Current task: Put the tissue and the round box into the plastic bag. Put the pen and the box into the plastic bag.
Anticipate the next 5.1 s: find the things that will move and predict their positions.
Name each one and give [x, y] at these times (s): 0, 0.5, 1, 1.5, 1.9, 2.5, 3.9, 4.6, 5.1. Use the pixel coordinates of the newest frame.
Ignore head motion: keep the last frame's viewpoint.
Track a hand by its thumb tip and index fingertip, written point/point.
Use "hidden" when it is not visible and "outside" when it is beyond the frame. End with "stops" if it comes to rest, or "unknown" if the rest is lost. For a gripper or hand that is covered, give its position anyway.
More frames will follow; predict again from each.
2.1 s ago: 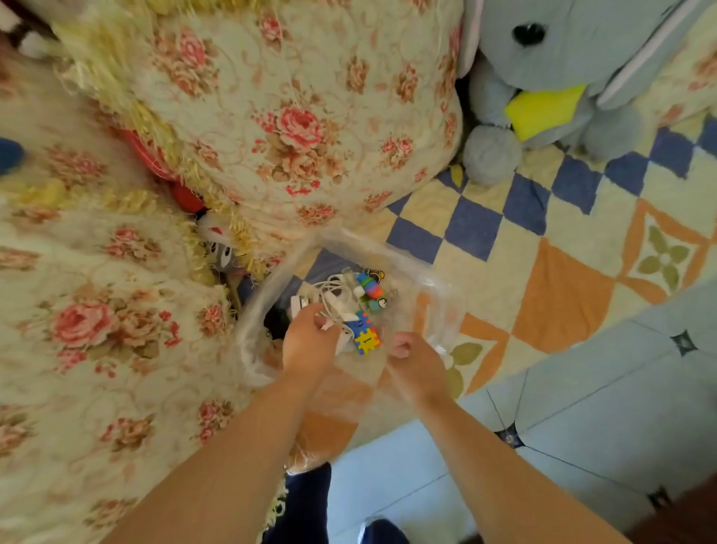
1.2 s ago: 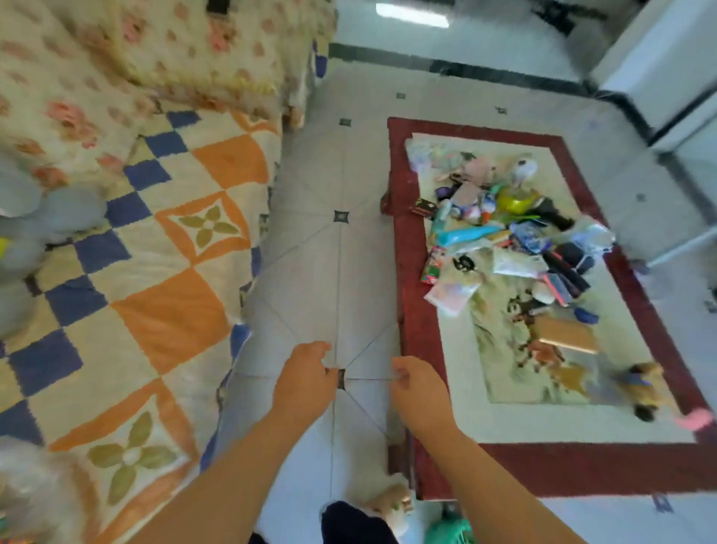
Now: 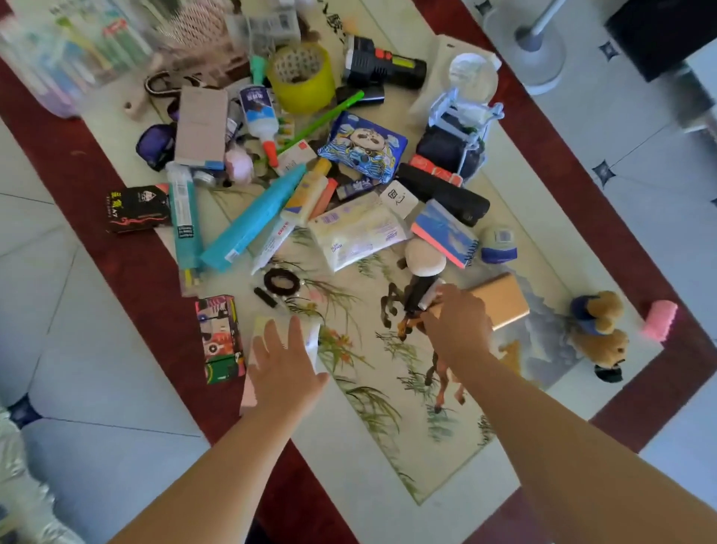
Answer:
pink and yellow tissue pack: [280, 359] [283, 356] [307, 451] outside outside outside hidden hidden hidden
small pale pink tube: [430, 295] [420, 306] [407, 447] outside hidden hidden hidden hidden hidden
gold box-shaped power bank: [493, 304] [493, 304] [493, 304] [493, 304] [493, 304] [493, 304] [493, 304] [493, 304] [478, 312]
left hand: [327, 364]/[290, 309] [306, 360]/[294, 313] [334, 472]/[304, 421] outside unknown
right hand: [431, 309]/[435, 293] [416, 313]/[423, 300] [393, 462]/[402, 408] outside unknown

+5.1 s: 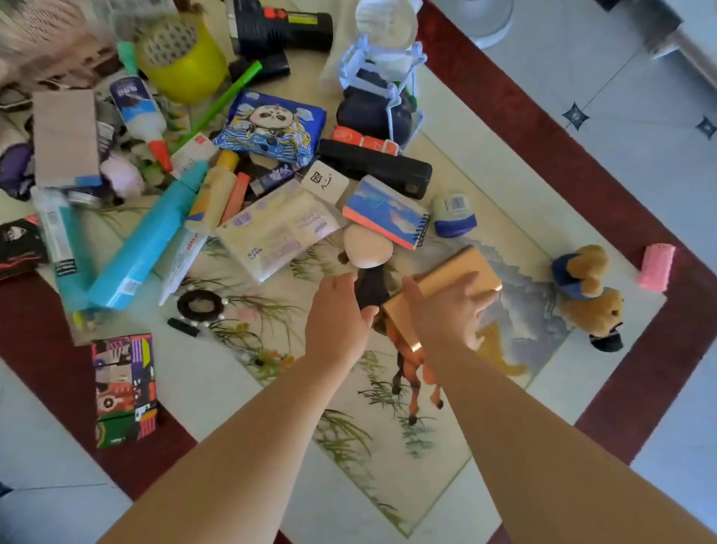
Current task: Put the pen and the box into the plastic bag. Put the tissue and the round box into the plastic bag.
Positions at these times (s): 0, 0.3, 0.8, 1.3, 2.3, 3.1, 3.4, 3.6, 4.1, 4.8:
slim black stick: [364, 289] [360, 300] [329, 423] outside outside hidden hidden hidden hidden hidden
gold box-shaped power bank: [443, 297] [452, 312] [405, 429] outside outside outside stops
left hand: [373, 298]/[352, 270] [360, 303]/[353, 283] [327, 446]/[324, 430] outside outside outside unknown
right hand: [407, 277]/[478, 270] [415, 327]/[472, 282] [375, 475]/[412, 386] outside outside outside unknown

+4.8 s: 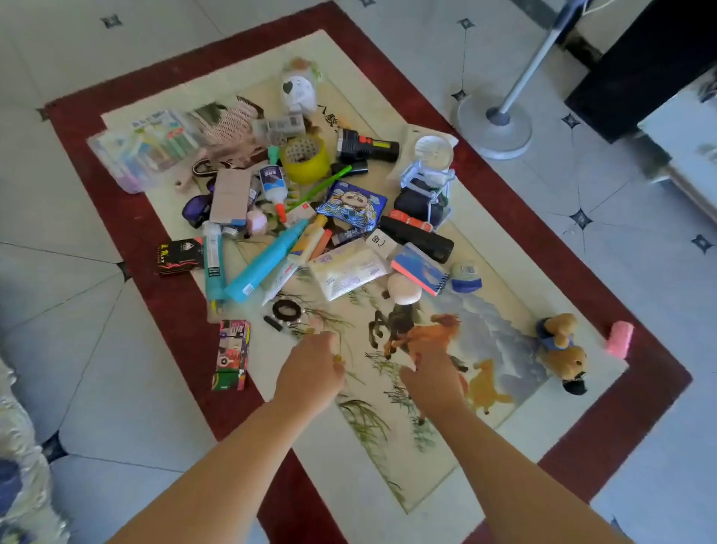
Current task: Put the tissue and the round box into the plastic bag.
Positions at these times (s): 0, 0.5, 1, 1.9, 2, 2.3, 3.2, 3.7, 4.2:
pale yellow tissue pack: [348, 269] [358, 266] [353, 311] outside outside outside outside stops
round cream box: [403, 288] [405, 289] [399, 357] outside outside outside outside stops
left hand: [340, 356]/[337, 336] [353, 289]/[337, 242] [336, 327]/[327, 303] outside outside unknown
right hand: [404, 372]/[400, 354] [386, 288]/[424, 290] [380, 360]/[414, 347] outside outside unknown

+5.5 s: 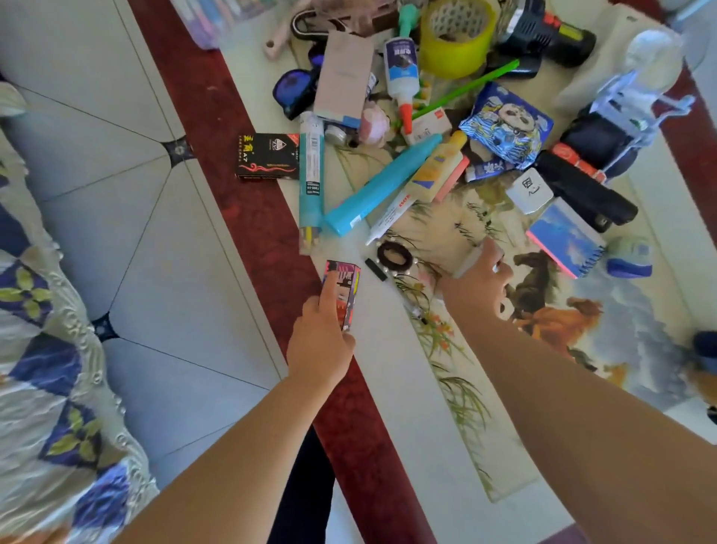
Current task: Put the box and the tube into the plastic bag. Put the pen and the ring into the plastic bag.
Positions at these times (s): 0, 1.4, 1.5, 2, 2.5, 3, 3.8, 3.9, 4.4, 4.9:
colorful printed box: [341, 297] outside outside outside outside stops
slim white tube carton: [470, 261] outside outside outside hidden hidden hidden hidden hidden hidden
left hand: [347, 329]/[327, 268] outside outside outside outside outside outside outside [406, 350]/[389, 310] [385, 282]/[363, 255]
right hand: [443, 272]/[485, 239] outside outside outside outside outside outside outside [474, 363]/[463, 331] [409, 264]/[401, 244]

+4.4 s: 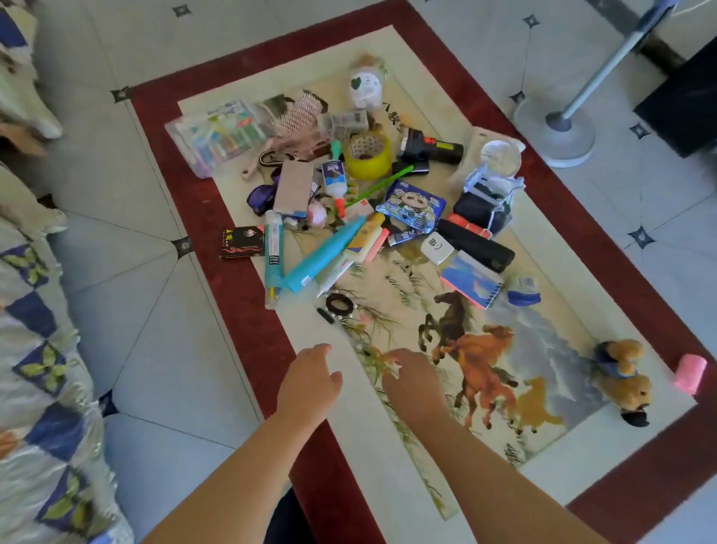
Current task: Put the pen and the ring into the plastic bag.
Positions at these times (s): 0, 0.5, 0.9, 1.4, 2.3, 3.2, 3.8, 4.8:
clear pen with black cap: [339, 329] [338, 324] [339, 315] [327, 442] outside outside outside outside
black ring hair tie: [339, 304] [344, 307] [399, 342] [397, 448] outside outside stops
left hand: [337, 366]/[326, 339] [333, 324]/[317, 305] [339, 329]/[332, 298] [323, 461]/[326, 417] outside outside outside outside
right hand: [389, 371]/[384, 350] [352, 308]/[346, 294] [397, 345]/[398, 336] [400, 475]/[399, 460] outside outside outside outside

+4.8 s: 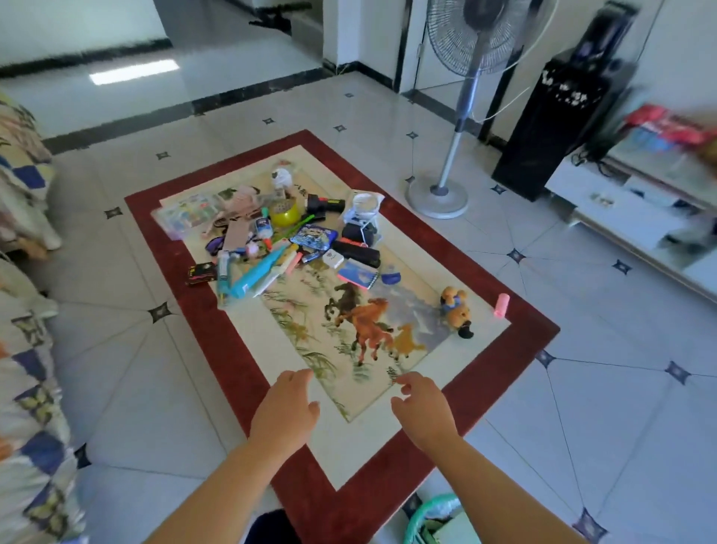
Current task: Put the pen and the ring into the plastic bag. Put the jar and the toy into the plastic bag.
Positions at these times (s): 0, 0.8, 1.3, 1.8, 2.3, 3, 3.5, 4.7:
small jar with blue lid: [391, 275] [391, 275] [394, 275] [383, 312] [260, 402] outside outside hidden
small teddy bear toy: [456, 311] [456, 311] [454, 308] [433, 321] [309, 378] outside outside outside
left hand: [317, 393]/[310, 361] [382, 290]/[384, 275] [397, 279]/[397, 260] [391, 316]/[388, 294] [273, 405]/[248, 381] outside outside outside
right hand: [396, 395]/[394, 373] [447, 315]/[452, 307] [455, 312]/[457, 307] [431, 323]/[438, 317] [310, 388]/[310, 366] outside outside outside

